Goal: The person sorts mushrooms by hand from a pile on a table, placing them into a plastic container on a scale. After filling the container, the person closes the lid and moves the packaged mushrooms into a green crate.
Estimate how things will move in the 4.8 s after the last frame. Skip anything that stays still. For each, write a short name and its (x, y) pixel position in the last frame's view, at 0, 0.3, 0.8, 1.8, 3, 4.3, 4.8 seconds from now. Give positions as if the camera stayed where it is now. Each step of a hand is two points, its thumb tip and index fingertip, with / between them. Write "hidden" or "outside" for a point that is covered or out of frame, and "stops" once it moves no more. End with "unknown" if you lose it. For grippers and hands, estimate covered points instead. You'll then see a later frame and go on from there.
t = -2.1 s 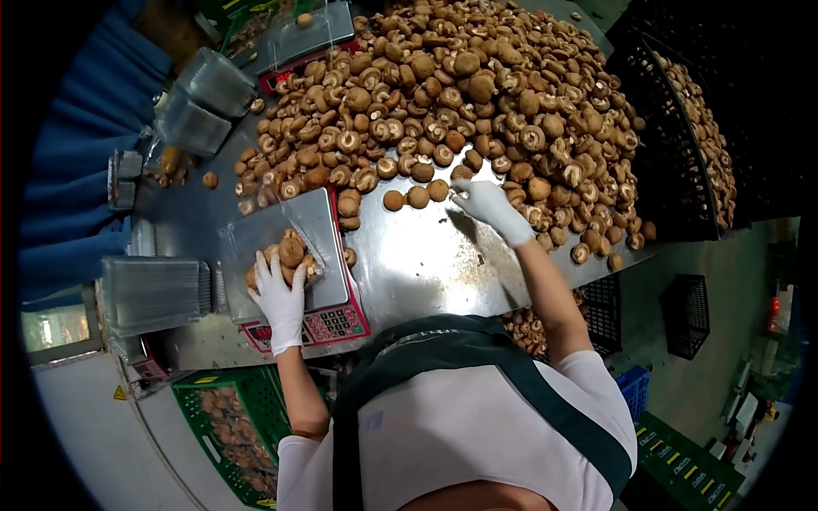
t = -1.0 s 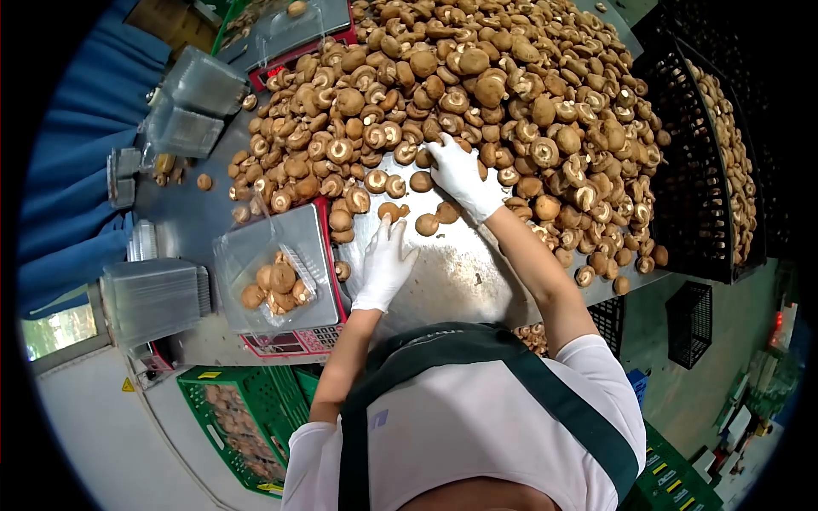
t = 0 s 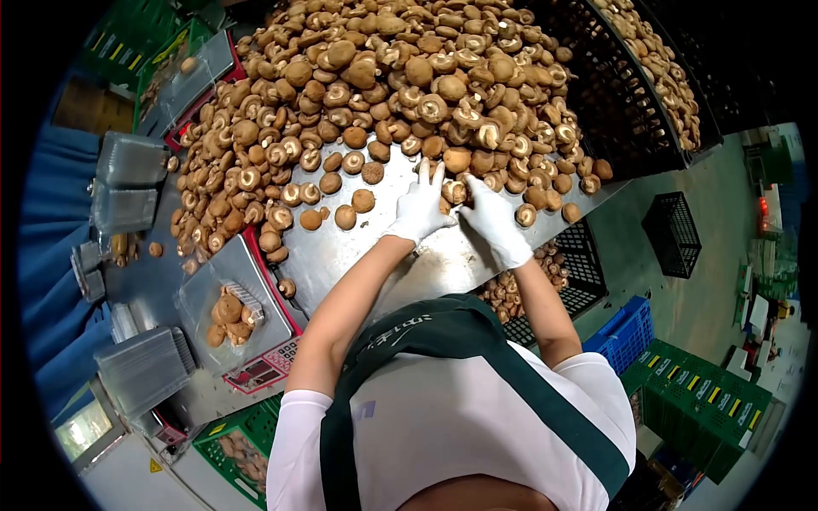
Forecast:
large brown mushroom: (456, 158) (456, 158) (456, 158) (227, 328) (192, 337) stops
large brown mushroom: hidden hidden hidden hidden hidden (227, 232) (224, 339)
brown mushroom with pale stem: (454, 193) (444, 215) hidden hidden hidden hidden hidden
left hand: (446, 220)/(439, 167) (425, 218)/(429, 188) (413, 228)/(411, 185) (238, 320)/(225, 302) (213, 334)/(190, 327) (211, 329)/(189, 320) (205, 344)/(188, 338)
right hand: (463, 210)/(468, 177) (450, 228)/(456, 208) (493, 246)/(495, 224) (409, 233)/(413, 206) (340, 268)/(332, 241) (219, 235)/(222, 225) (234, 342)/(219, 341)

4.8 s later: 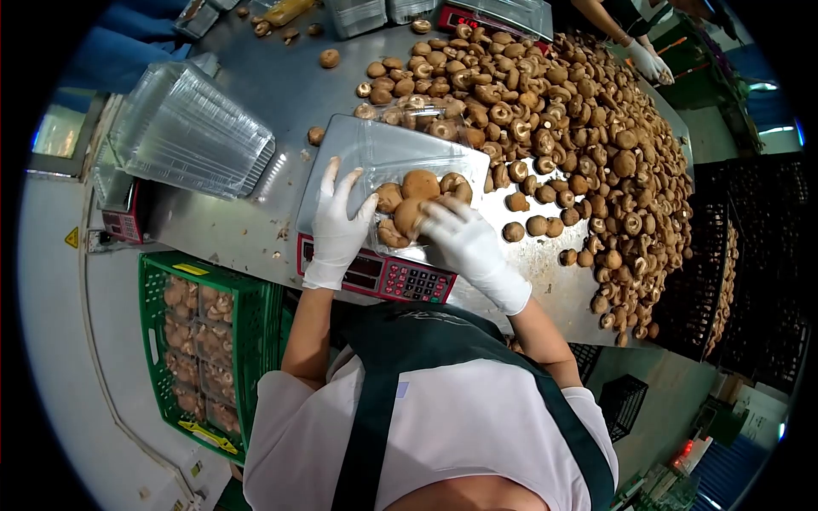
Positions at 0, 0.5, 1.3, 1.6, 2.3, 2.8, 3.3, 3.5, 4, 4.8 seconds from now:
clear plastic clamshell container: (419, 208) (416, 204) (421, 206) (417, 202) (399, 309) (340, 320) (230, 316) (169, 332) (160, 295) hidden
large brown mushroom: (412, 217) (414, 220) (414, 220) (412, 219) (391, 297) (332, 308) (234, 306) (173, 314) hidden hidden
left hand: (373, 199)/(359, 172) (346, 152)/(332, 132) (372, 231)/(359, 208) (377, 242)/(373, 236) (343, 291)/(334, 281) (289, 328)/(279, 301) (223, 340)/(232, 312) (167, 342)/(174, 328) (165, 280)/(148, 296) (152, 115)/(154, 118)
right hand: (437, 235)/(429, 219) (501, 224)/(494, 213) (495, 234)/(497, 218) (478, 225)/(476, 221) (458, 278)/(460, 277) (390, 291)/(387, 284) (330, 337)/(324, 328) (351, 317)/(348, 310) (374, 301)/(375, 298) (432, 311)/(431, 307)

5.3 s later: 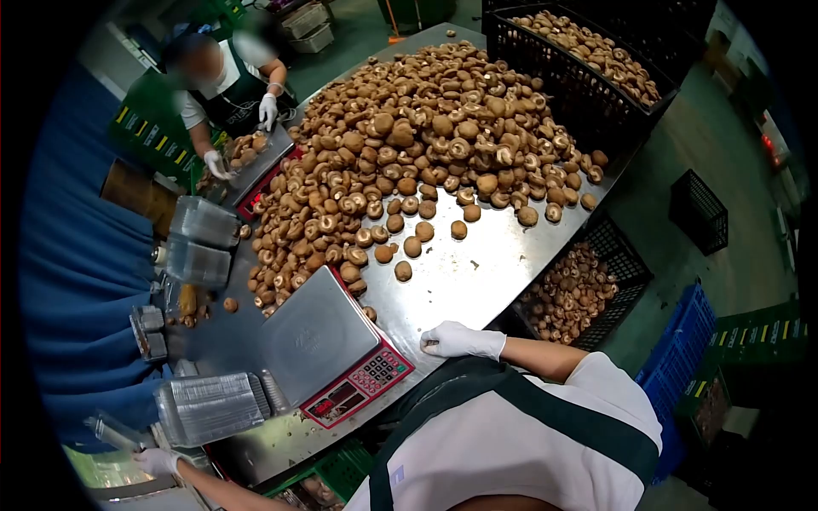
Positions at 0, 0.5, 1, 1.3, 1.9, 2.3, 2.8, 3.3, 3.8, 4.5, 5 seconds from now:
clear plastic clamshell container: (119, 433) (297, 346) stops
left hand: (136, 440)/(133, 441) (302, 376)/(299, 372) (467, 218)/(447, 177) (509, 194)/(509, 154) (438, 226)/(431, 200) (413, 261)/(395, 238) (436, 303)/(428, 282) (443, 278)/(416, 247) (438, 282)/(427, 275) (428, 284)/(412, 271) (443, 233)/(427, 213)
right hand: (425, 350)/(423, 348) (456, 267)/(454, 267) (516, 111)/(519, 102) (493, 121)/(493, 110) (410, 177)/(403, 159) (418, 253)/(409, 236) (469, 261)/(464, 253) (436, 245)/(433, 223) (463, 272)/(451, 252) (461, 236)/(456, 216) (459, 263)/(465, 253)

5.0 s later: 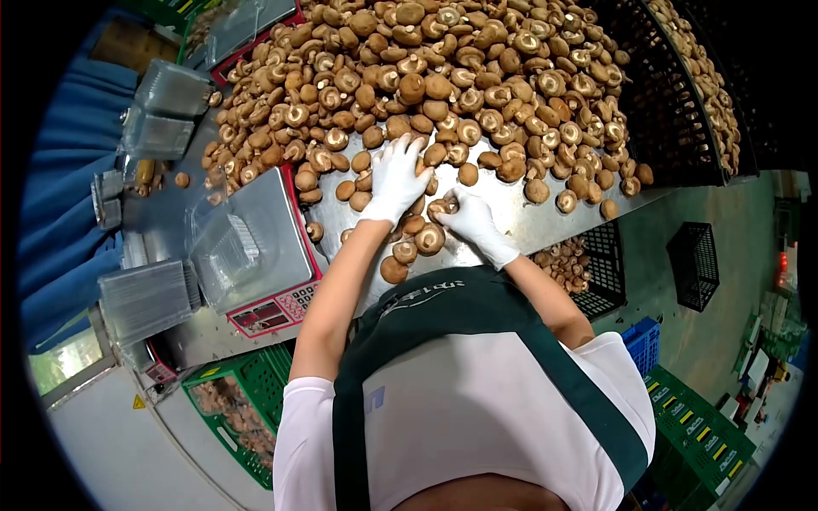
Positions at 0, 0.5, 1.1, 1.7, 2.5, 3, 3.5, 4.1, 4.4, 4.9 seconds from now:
small brown mushroom: (440, 210) (472, 221) hidden hidden hidden hidden hidden hidden hidden hidden
brown mushroom: hidden hidden hidden hidden (432, 230) (428, 216) (428, 204) (512, 239) hidden hidden
handful of brown mushrooms: (409, 230) (409, 230) (409, 230) (401, 214) (403, 218) (395, 205) (388, 211) (396, 207) (399, 206) (390, 185)
left hand: (430, 171)/(420, 140) (445, 218)/(441, 179) (386, 264)/(361, 222) (397, 242)/(373, 197) (394, 245)/(359, 195) (399, 240)/(360, 184) (375, 231)/(360, 204) (374, 232)/(344, 192) (411, 266)/(377, 198) (398, 230)/(365, 172)
right hand: (435, 213)/(448, 201) (465, 202)/(448, 193) (519, 233)/(514, 224) (421, 174)/(428, 155) (432, 251)/(436, 192) (421, 233)/(426, 176) (423, 226)/(422, 172) (517, 250)/(512, 234) (479, 244)/(483, 193) (415, 205)/(395, 154)

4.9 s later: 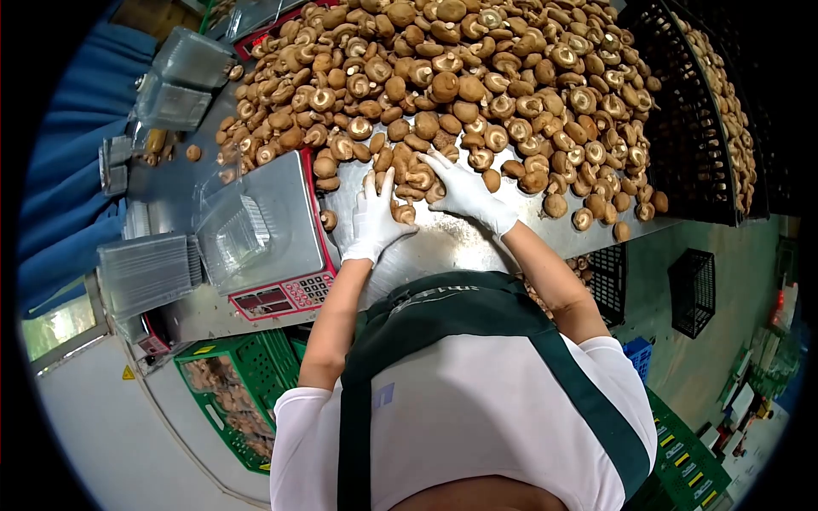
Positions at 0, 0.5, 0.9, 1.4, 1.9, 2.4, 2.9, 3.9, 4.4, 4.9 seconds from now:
clear plastic clamshell container: (236, 233) (236, 233) (236, 233) (236, 233) (236, 233) (236, 233) (262, 231) stops
handful of brown mushrooms: (410, 181) (407, 188) (401, 190) (233, 212) (275, 221) (275, 221) (275, 221) (279, 225) (269, 231) (260, 233)
brown mushroom: hidden hidden hidden hidden hidden hidden hidden (447, 84) (534, 261) hidden
left hand: (414, 228)/(388, 166) (410, 219)/(389, 167) (395, 226)/(376, 170) (226, 249)/(185, 213) (201, 266)/(182, 235) (197, 259)/(190, 248) (225, 250)/(202, 231) (274, 253)/(251, 225) (296, 242)/(283, 211) (238, 254)/(219, 236)
right hand: (434, 205)/(421, 152) (425, 211)/(412, 160) (415, 215)/(404, 159) (236, 230)/(202, 185) (248, 238)/(231, 208) (447, 199)/(450, 172) (424, 188)/(427, 167) (444, 93)/(463, 73) (537, 262)/(535, 254) (471, 112)/(484, 94)

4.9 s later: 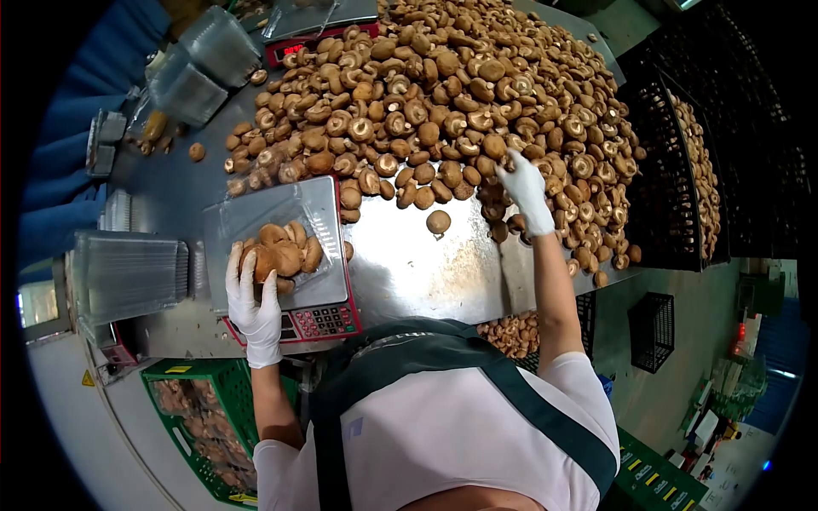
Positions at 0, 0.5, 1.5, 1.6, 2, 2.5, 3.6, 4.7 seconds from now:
handful of brown mushrooms: (281, 254) (281, 253) (268, 263) stops
large round brown mushroom: (495, 146) (453, 174) (250, 269) (247, 266) (253, 219) (263, 278) (296, 241) (296, 241)
left hand: (268, 274)/(253, 252) (272, 272)/(255, 249) (253, 274)/(235, 254) (253, 274)/(237, 253) (255, 274)/(231, 257) (256, 267)/(238, 248) (247, 268)/(225, 252) (187, 215)/(197, 202)
right hand: (496, 169)/(507, 154) (484, 172)/(459, 159) (274, 260)/(265, 241) (264, 260)/(254, 229) (280, 213)/(284, 188) (287, 272)/(274, 242) (294, 210)/(297, 202) (381, 205)/(384, 186)

